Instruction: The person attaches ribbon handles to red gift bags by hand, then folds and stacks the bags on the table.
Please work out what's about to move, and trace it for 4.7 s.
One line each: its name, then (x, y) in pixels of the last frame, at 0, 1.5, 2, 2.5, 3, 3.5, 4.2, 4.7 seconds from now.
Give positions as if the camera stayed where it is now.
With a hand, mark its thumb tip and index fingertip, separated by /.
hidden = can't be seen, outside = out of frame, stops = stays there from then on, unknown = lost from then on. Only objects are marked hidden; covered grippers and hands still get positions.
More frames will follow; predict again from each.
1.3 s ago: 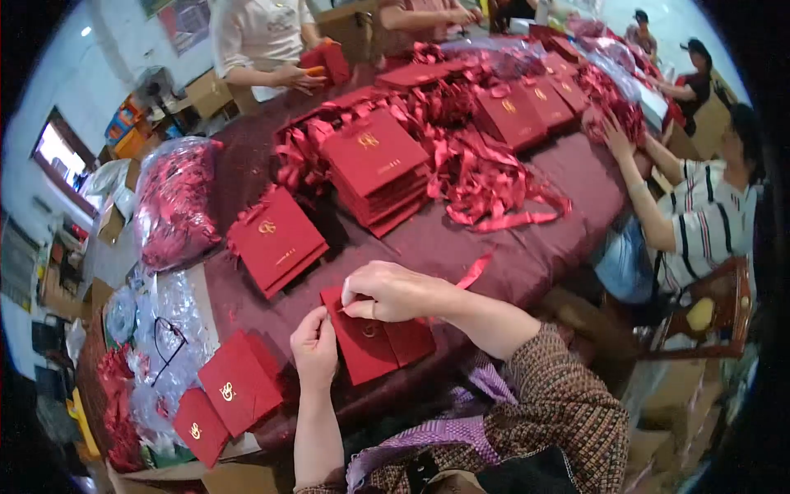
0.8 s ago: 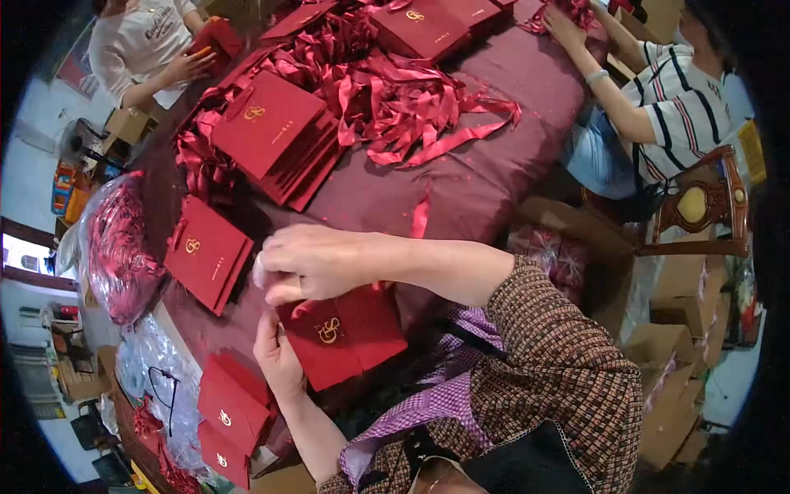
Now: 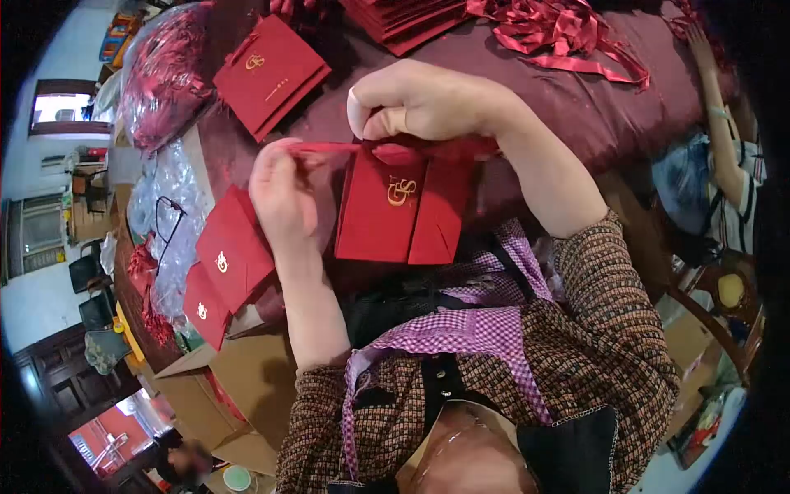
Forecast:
red gift bag with gold logo: (405, 204) (343, 164) (360, 153) (357, 156) (356, 155) (357, 151) (341, 132) (342, 160)
red satin ribbon: (395, 152) (341, 101) (334, 74) (320, 133) (319, 129) (328, 127) (319, 138) (320, 140)
left hand: (285, 150)/(295, 141) (288, 182)/(293, 184) (302, 176)/(302, 172) (304, 179)/(302, 165) (325, 198)/(309, 164) (340, 199)/(329, 174) (342, 199)/(337, 185) (332, 212)/(329, 189)
right hand: (368, 135)/(367, 130) (379, 58)/(355, 58) (375, 36)/(370, 33) (350, 175)/(347, 166) (351, 171)/(356, 166) (362, 177)/(368, 170) (364, 186)/(371, 183) (358, 187)/(366, 184)

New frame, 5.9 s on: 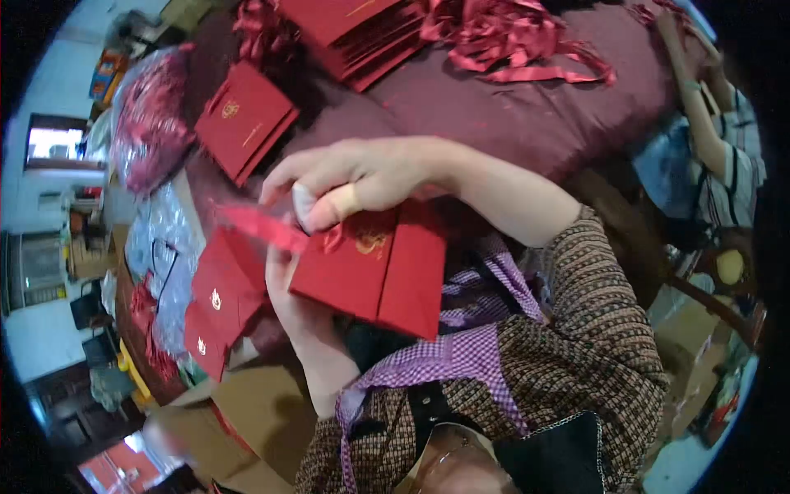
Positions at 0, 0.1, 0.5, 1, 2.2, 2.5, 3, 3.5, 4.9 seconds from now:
red gift bag with gold logo: (370, 266) (377, 265) (334, 215) (332, 203) (321, 209) (314, 220) (309, 210) (307, 214) (315, 224)
red satin ribbon: (274, 230) (301, 242) (277, 214) (260, 191) (252, 203) (248, 204) (245, 208) (242, 212) (254, 206)
red satin ribbon: hidden hidden hidden (418, 128) (369, 187) (394, 163) (392, 163) (397, 159) (398, 151)
left hand: (277, 240)/(292, 210) (308, 255)/(303, 228) (273, 217)/(262, 197) (281, 211)/(274, 197) (282, 216)/(278, 196) (275, 220)/(268, 199) stops
right hand: (317, 229)/(328, 226) (316, 228)/(327, 231) (444, 50)/(440, 19) (444, 159)/(420, 157) (324, 108)/(304, 91) (291, 208)/(284, 195) (294, 206)/(290, 193) (291, 197)/(291, 187) (270, 200)/(278, 190)

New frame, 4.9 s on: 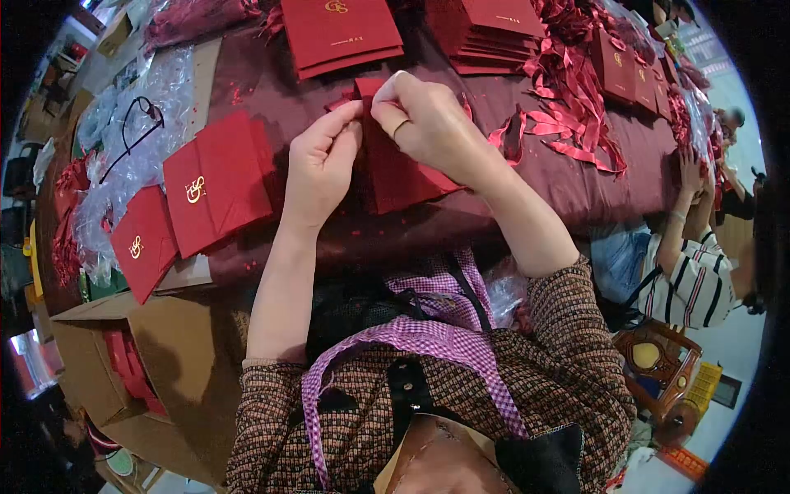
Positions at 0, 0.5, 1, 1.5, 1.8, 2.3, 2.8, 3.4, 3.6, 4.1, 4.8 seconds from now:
red gift bag with gold logo: (405, 154) (411, 163) (416, 184) (453, 171) (456, 179) (413, 155) (413, 158) (417, 162) (421, 155) (440, 161) (447, 161)
red satin ribbon: (341, 101) (346, 98) (361, 177) (356, 151) (353, 138) (349, 118) (347, 123) (353, 125) (356, 126) (376, 134) (391, 154)
red satin ribbon: (504, 138) (487, 173) (430, 141) (481, 148) (481, 157) (432, 134) (434, 125) (488, 129) (493, 135) (428, 136) (427, 128)
left hand: (355, 126)/(359, 106) (355, 124)/(362, 114) (331, 112)/(345, 115) (404, 151)/(391, 115) (396, 160)/(388, 150) (359, 142)/(346, 146) (356, 167)/(340, 157) (358, 160)/(347, 156) (360, 160)/(356, 158) (380, 180)/(380, 160) (390, 184)/(391, 169)
right hand: (380, 105)/(388, 101) (390, 103)/(368, 85) (420, 117)/(411, 110) (463, 103)/(453, 94) (452, 110)/(437, 90) (544, 141)/(543, 127) (491, 140)/(493, 134) (553, 152)/(546, 133) (550, 174)/(544, 158) (426, 195)/(432, 187) (420, 184)/(428, 183)

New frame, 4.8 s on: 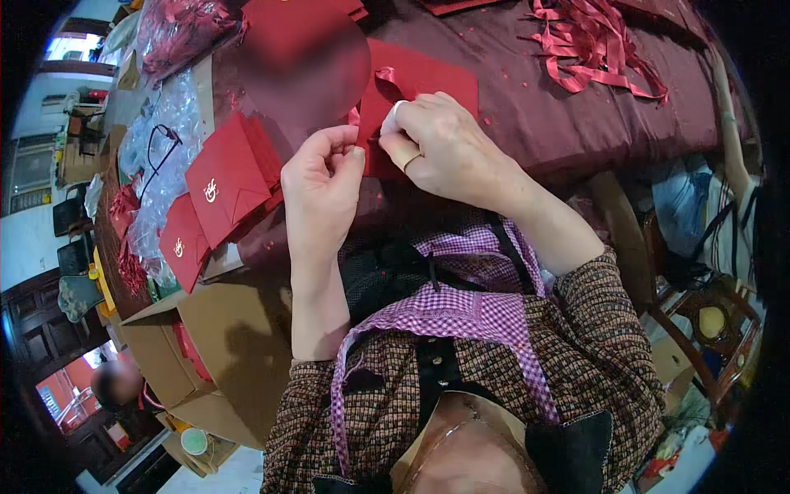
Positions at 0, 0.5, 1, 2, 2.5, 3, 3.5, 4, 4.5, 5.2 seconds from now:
red gift bag with gold logo: (417, 109) (414, 105) (409, 115) (442, 162) (418, 161) (426, 171) (383, 151) outside outside outside
red satin ribbon: (353, 117) (351, 118) (340, 102) (381, 96) (359, 102) (462, 74) (374, 53) hidden hidden hidden
red satin ribbon: (390, 80) (384, 78) (388, 90) (423, 109) (405, 115) (417, 132) (344, 94) (295, 17) outside outside
left hand: (359, 148)/(358, 132) (362, 153)/(363, 136) (368, 155)/(368, 144) (378, 147)/(370, 113) (362, 160)/(368, 130) (365, 179)/(366, 140) (321, 144)/(335, 122) (256, 211)/(267, 195) (206, 234)/(187, 230) (236, 199)/(203, 198)
right hand: (390, 140)/(400, 138) (392, 136)/(403, 132) (399, 155)/(400, 139) (437, 105)/(433, 91) (443, 62)/(424, 39) (454, 7)/(441, 16) (440, 209)/(377, 156) unknown

